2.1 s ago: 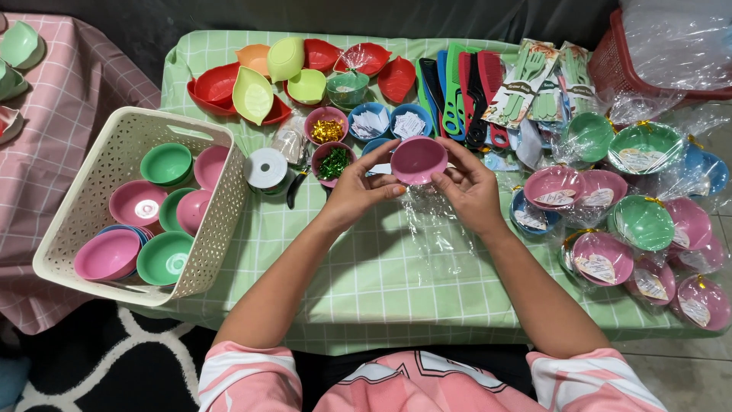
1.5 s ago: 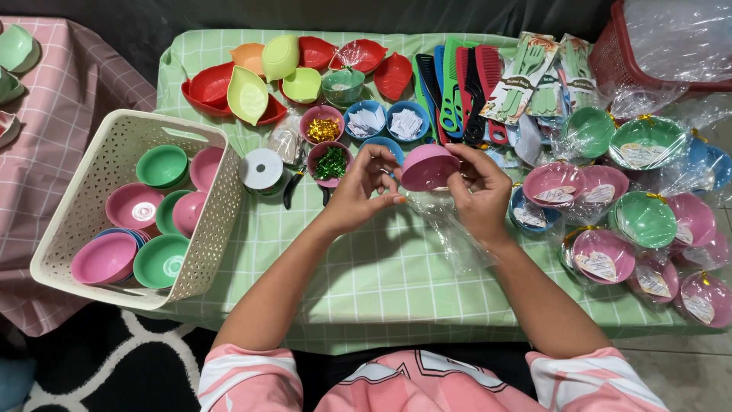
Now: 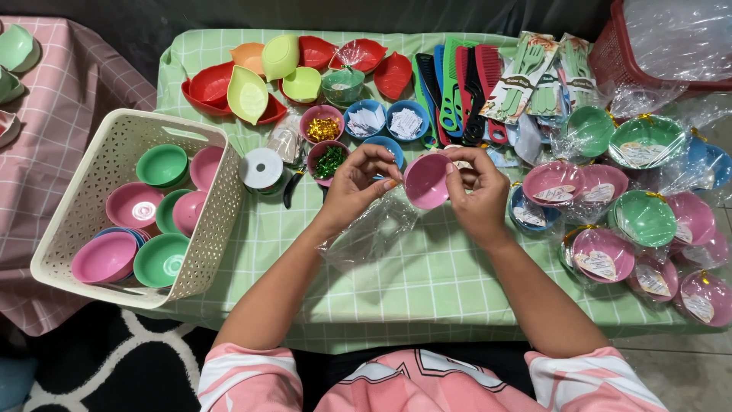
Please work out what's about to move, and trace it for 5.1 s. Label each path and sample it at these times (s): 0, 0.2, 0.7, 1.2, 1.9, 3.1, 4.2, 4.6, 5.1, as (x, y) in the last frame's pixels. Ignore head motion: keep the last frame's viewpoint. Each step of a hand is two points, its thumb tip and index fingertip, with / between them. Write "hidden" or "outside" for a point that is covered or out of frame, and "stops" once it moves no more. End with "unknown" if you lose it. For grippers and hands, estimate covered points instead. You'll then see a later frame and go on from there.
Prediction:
small pink plastic bowl: (430, 181) (429, 181) (420, 182) (420, 175) (412, 176) (405, 168) (423, 188) (420, 184) (413, 187)
clear plastic bag: (368, 231) (371, 231) (362, 226) (382, 224) (396, 227) (393, 220) (411, 232) (411, 230) (414, 227)
heart-shaped paper tag: hidden hidden hidden hidden hidden (459, 155) (431, 173) (416, 182) (416, 184)
left hand: (398, 182)/(393, 156) (399, 183)/(400, 169) (389, 177)/(385, 179) (399, 181)/(403, 159) (388, 175)/(405, 146) (380, 169)/(392, 142) (406, 193)/(415, 157) (404, 192)/(413, 154) (390, 175)/(402, 161)
right hand: (454, 164)/(449, 155) (454, 166)/(452, 160) (421, 187)/(428, 174) (421, 172)/(430, 179) (458, 163)/(440, 152) (467, 152)/(468, 158) (440, 165)/(453, 176) (422, 173)/(430, 171) (429, 173)/(426, 165)

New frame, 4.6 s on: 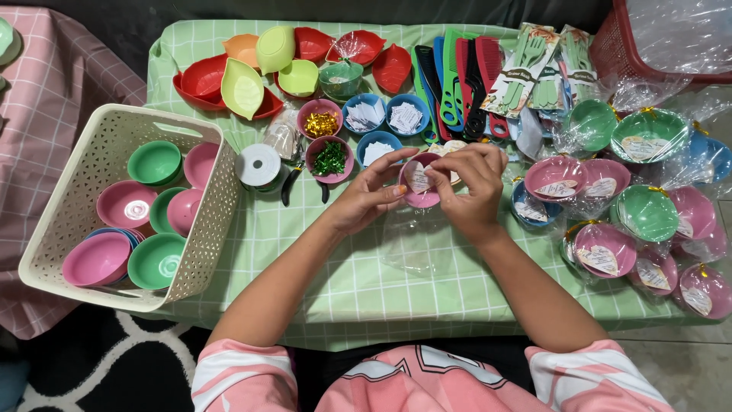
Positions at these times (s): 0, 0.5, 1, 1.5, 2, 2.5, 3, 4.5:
small pink plastic bowl: (422, 180) (415, 182) (427, 209) (420, 190) (420, 200) (417, 193) (412, 203) (413, 195)
clear plastic bag: (413, 227) (416, 223) (437, 227) (429, 211) (426, 210) (419, 204) (410, 214) (413, 198)
heart-shaped paper tag: (419, 177) (418, 180) (432, 208) (426, 188) (426, 201) (421, 196) (414, 212) (415, 204)
left hand: (406, 188)/(414, 149) (391, 171)/(403, 155) (403, 188)/(398, 187) (399, 173)/(389, 171) (401, 174)/(390, 172) (384, 161)/(366, 139) (397, 165)/(396, 169) (418, 184)/(405, 156)
right hand: (424, 168)/(433, 166) (431, 168)/(428, 160) (442, 162)/(446, 172) (435, 165)/(429, 147) (434, 164)/(435, 176) (435, 160)/(434, 167) (429, 165)/(429, 162) (429, 167)/(429, 165)

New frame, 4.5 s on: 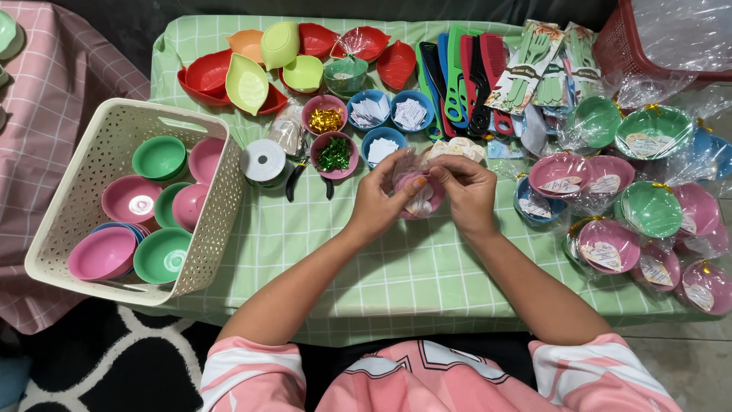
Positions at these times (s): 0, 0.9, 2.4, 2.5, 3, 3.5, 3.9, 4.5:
small pink plastic bowl: (417, 191) (425, 225) (247, 126) (240, 125) (233, 125) (221, 125) (234, 128) (247, 128)
clear plastic bag: (417, 195) (425, 223) (234, 117) (227, 118) (221, 120) (208, 120) (223, 122) (234, 116)
heart-shaped paper tag: (420, 200) (422, 229) (251, 129) (244, 129) (237, 125) (224, 125) (238, 128) (249, 130)
left hand: (423, 180)/(410, 152) (438, 202)/(443, 196) (206, 120)/(226, 99) (197, 119)/(217, 98) (186, 118)/(207, 96) (172, 121)/(195, 98) (189, 119)/(211, 98) (202, 117)/(225, 100)
right hand: (434, 164)/(434, 161) (440, 171)/(443, 169) (338, 184)/(334, 153) (320, 174)/(319, 152) (290, 142)/(295, 144) (299, 140)/(302, 136) (334, 145)/(334, 144) (348, 153)/(338, 137)

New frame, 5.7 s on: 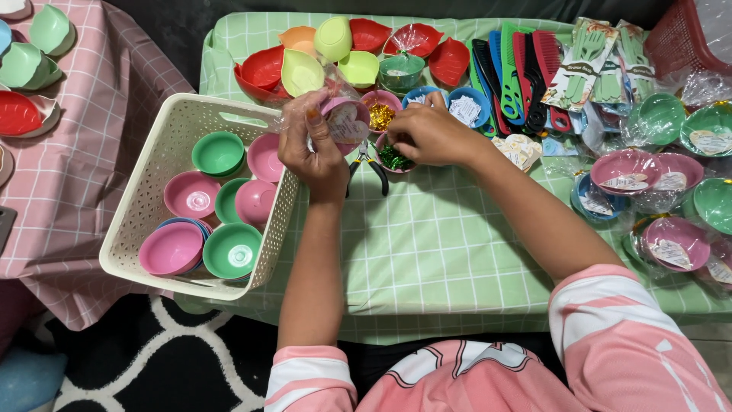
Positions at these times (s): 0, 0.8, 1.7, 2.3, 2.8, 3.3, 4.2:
small pink plastic bowl: (345, 122) (348, 122) (416, 147) (478, 167) (465, 171) (477, 186) (481, 203)
clear plastic bag: (334, 110) (337, 110) (413, 139) (474, 154) (465, 162) (477, 176) (480, 187)
heart-shaped paper tag: (347, 124) (349, 124) (416, 149) (482, 174) (467, 178) (479, 191) hidden
left hand: (307, 111)/(327, 95) (311, 109)/(331, 92) (407, 112)/(418, 114) (456, 90)/(478, 95) (462, 146)/(466, 147) (478, 159)/(475, 157) (485, 157)/(485, 147)
right hand: (397, 149)/(398, 147) (397, 151)/(397, 146) (472, 209)/(467, 195) (483, 159)/(489, 120) (478, 159)/(478, 140) (507, 154)/(479, 154) (479, 168)/(473, 180)

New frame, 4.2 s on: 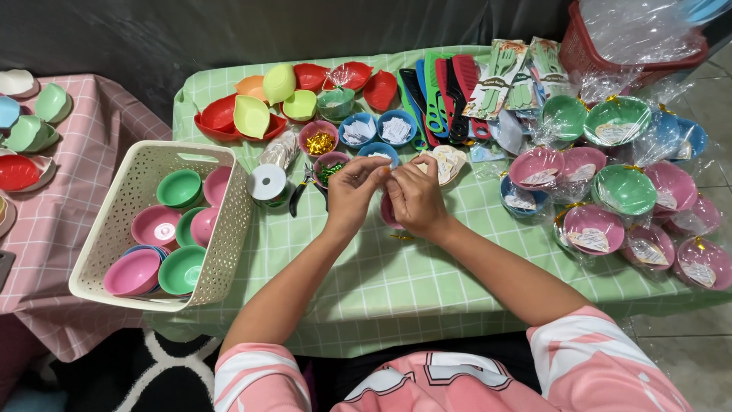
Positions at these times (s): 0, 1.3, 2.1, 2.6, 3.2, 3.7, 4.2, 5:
small pink plastic bowl: (395, 208) (394, 204) (395, 208) (394, 212) (392, 217) (400, 194) (395, 197) (374, 190)
clear plastic bag: (392, 195) (392, 194) (391, 198) (391, 201) (388, 208) (395, 185) (396, 190) (374, 182)
left hand: (389, 168)/(390, 159) (387, 175)/(389, 171) (386, 181)/(384, 172) (384, 178)/(377, 166) (381, 172)/(380, 168) (398, 179)/(384, 151) (396, 180)/(401, 162) (371, 165)/(371, 158)
right hand: (387, 178)/(389, 189) (392, 175)/(388, 180) (379, 189)/(387, 187) (381, 187)/(383, 187) (381, 199)/(388, 202) (404, 170)/(390, 172) (398, 169)/(383, 157) (399, 172)/(399, 164)

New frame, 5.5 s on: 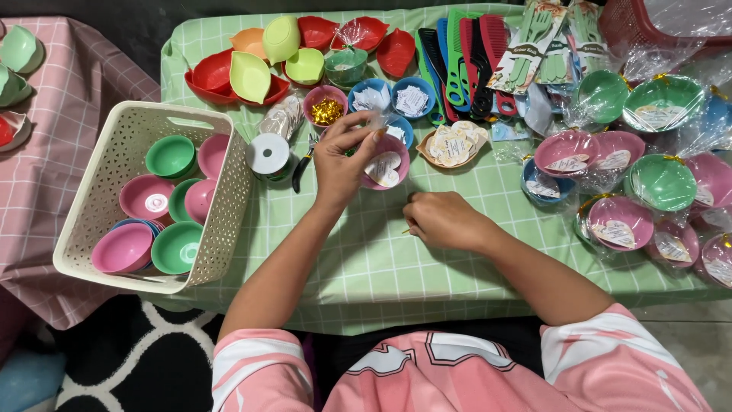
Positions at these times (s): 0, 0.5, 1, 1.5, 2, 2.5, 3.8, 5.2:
small pink plastic bowl: (383, 162) (405, 181) (407, 181) (407, 181) (408, 192) (399, 206) (400, 173) (410, 172)
clear plastic bag: (383, 154) (406, 172) (408, 172) (409, 173) (409, 183) (406, 197) (408, 170) (419, 162)
heart-shaped paper tag: (384, 168) (405, 187) (407, 188) (407, 185) (409, 199) (399, 212) (397, 177) (409, 175)
gold twist tie: (409, 230) (421, 151) (431, 138) (419, 148) (420, 157) (410, 173) (413, 149) (417, 144)
left hand: (380, 135)/(381, 125) (407, 154)/(410, 140) (409, 154)/(412, 143) (406, 154)/(409, 143) (407, 159)/(404, 132) (415, 177)/(401, 114) (407, 156)/(410, 149) (407, 147)/(414, 151)
right hand: (413, 233)/(418, 229) (426, 151)/(426, 148) (435, 145)/(427, 130) (425, 152)/(431, 108) (430, 160)/(428, 113) (413, 191)/(408, 167) (419, 161)/(418, 162) (414, 143)/(420, 135)

